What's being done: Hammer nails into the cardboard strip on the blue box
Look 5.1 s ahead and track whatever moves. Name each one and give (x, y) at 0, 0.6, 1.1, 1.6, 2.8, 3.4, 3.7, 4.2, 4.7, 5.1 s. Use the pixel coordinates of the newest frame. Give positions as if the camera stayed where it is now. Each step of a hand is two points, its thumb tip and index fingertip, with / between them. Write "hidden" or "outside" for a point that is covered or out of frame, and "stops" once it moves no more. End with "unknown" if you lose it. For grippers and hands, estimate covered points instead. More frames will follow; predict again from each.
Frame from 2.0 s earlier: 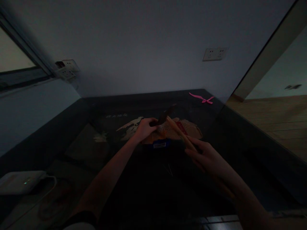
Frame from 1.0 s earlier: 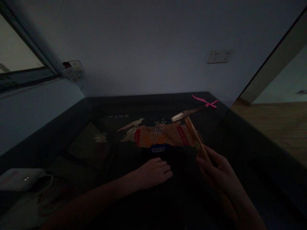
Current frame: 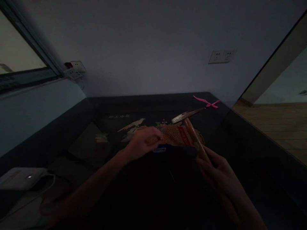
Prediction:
wooden-handled hammer: (196, 139) (193, 141) (193, 134) (186, 132) (186, 134) (183, 138) (186, 136) (183, 138) stops
thin steel nail: (162, 137) (163, 127) (162, 129) (162, 130) stops
left hand: (160, 141)/(161, 141) (162, 128)/(162, 128) stops
right hand: (195, 158)/(193, 145) (193, 158)/(191, 147) (195, 153)/(192, 138) (190, 152)/(182, 134) (191, 153)/(184, 139) (189, 154)/(180, 142) (190, 154)/(183, 140) (189, 154)/(181, 143) stops

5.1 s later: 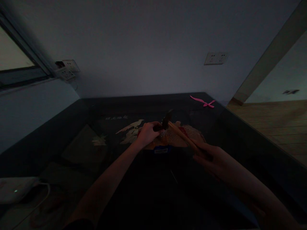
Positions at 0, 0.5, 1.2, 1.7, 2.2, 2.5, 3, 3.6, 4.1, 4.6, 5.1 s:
wooden-handled hammer: (187, 139) (190, 138) (194, 142) (197, 143) (198, 142) (197, 142) (198, 142) (196, 143) (200, 132) (190, 131) (190, 131)
thin steel nail: (174, 176) (174, 176) (174, 176) (174, 176) (171, 153) (169, 142) (167, 125) (167, 127) (165, 129) stops
left hand: (162, 131)/(164, 129) (162, 130)/(164, 129) (163, 129)/(163, 129) (167, 133)/(166, 126) (178, 178)/(178, 180) (181, 184)/(182, 183) (165, 126)/(165, 125) (165, 128)/(165, 128) (165, 130)/(165, 129) stops
right hand: (194, 156)/(184, 145) (196, 155)/(188, 144) (196, 159)/(192, 145) (197, 158)/(193, 145) (199, 158)/(195, 147) (199, 158)/(194, 146) (198, 158)/(194, 146) (197, 158)/(194, 146) (202, 150)/(197, 134) (197, 149)/(185, 134) (197, 151)/(186, 134)

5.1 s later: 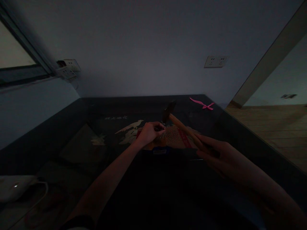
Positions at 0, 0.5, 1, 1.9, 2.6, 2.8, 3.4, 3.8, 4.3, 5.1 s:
wooden-handled hammer: (189, 132) (186, 138) (187, 137) (189, 135) (188, 137) (188, 137) (187, 138) (189, 135) (187, 136) (188, 139)
right hand: (196, 152)/(185, 135) (195, 154)/(184, 143) (195, 155)/(184, 142) (195, 155)/(186, 140) (194, 156)/(184, 144) (194, 156)/(185, 143) (194, 156)/(184, 144) (197, 153)/(186, 137) (193, 154)/(184, 140) (193, 158)/(185, 144)

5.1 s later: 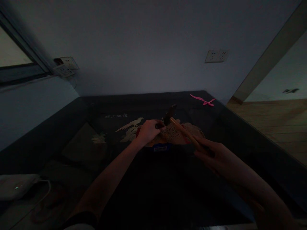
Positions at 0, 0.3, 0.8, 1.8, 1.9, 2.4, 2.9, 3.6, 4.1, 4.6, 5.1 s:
wooden-handled hammer: (189, 135) (187, 137) (189, 135) (194, 136) (193, 137) (187, 138) (178, 139) (178, 139) (228, 149) (240, 173) (257, 205)
left hand: (164, 128)/(165, 127) (163, 129)/(164, 126) (164, 129)/(164, 128) (160, 130)/(160, 123) (154, 130)/(155, 123) (154, 129)/(154, 129) (153, 129)/(153, 129) (153, 130)/(154, 128) (143, 125)/(144, 119) (150, 147)/(146, 125) (156, 144)/(153, 126)
right hand: (194, 154)/(186, 141) (194, 154)/(185, 142) (193, 153)/(185, 140) (195, 152)/(190, 140) (194, 153)/(189, 141) (190, 155)/(185, 142) (178, 152)/(173, 140) (179, 152)/(174, 139) (240, 184)/(221, 166) unknown

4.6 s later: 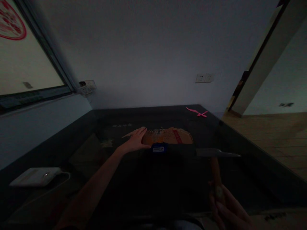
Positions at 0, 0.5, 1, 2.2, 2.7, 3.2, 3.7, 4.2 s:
wooden-handled hammer: (218, 164) (230, 188) (221, 179) (192, 147) (191, 148) (191, 148) (192, 149) (190, 146)
blue box with cardboard strip on top: (161, 139) (164, 138) (187, 131) (190, 128) stops
left hand: (150, 147)/(147, 130) (155, 145)/(153, 132) (181, 136)/(176, 124) (162, 170)/(167, 167) (163, 173)/(168, 174) stops

